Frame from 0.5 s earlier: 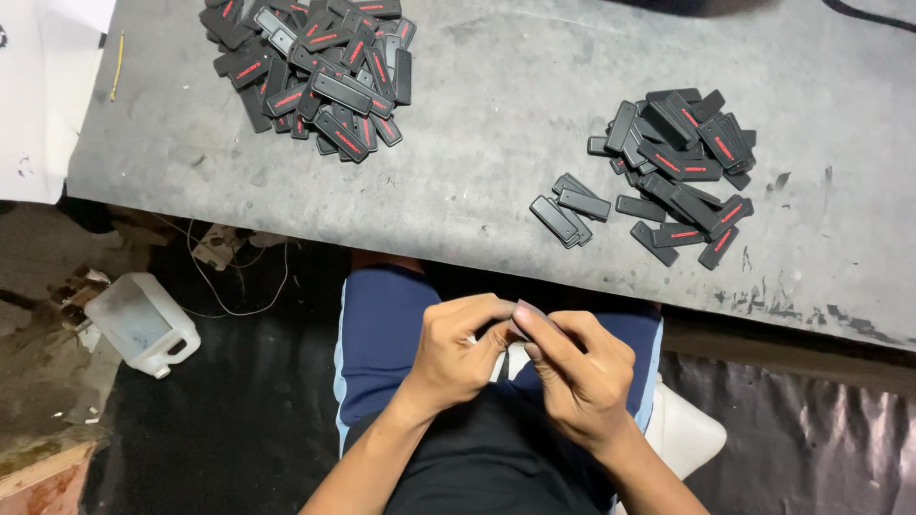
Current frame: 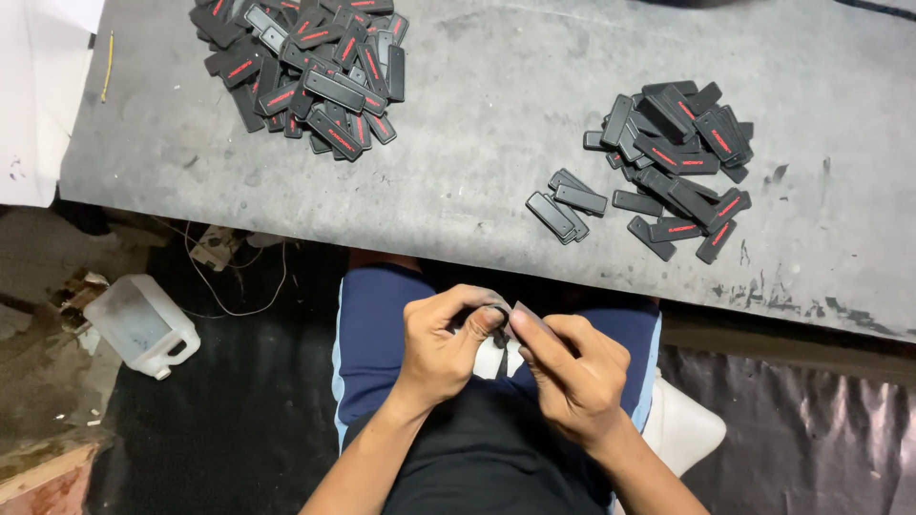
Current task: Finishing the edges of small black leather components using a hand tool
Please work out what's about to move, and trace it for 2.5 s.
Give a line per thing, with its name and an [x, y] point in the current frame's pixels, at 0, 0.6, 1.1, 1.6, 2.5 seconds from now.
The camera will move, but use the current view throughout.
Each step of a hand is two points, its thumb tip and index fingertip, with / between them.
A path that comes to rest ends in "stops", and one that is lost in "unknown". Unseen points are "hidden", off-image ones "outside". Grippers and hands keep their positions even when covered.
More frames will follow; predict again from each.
small black leather piece: [495, 315] [483, 331] [490, 358] [490, 324] [505, 288]
small gray sanding tool: [522, 318] [532, 331] [525, 313] [491, 352] [508, 319]
left hand: [500, 307]/[504, 311] [480, 302]/[494, 318] [497, 311]/[507, 335] [495, 293]/[509, 316] [516, 258]/[523, 276]
right hand: [529, 343]/[520, 317] [543, 352]/[539, 324] [534, 333]/[515, 312] [511, 383]/[477, 355] [528, 338]/[496, 323]

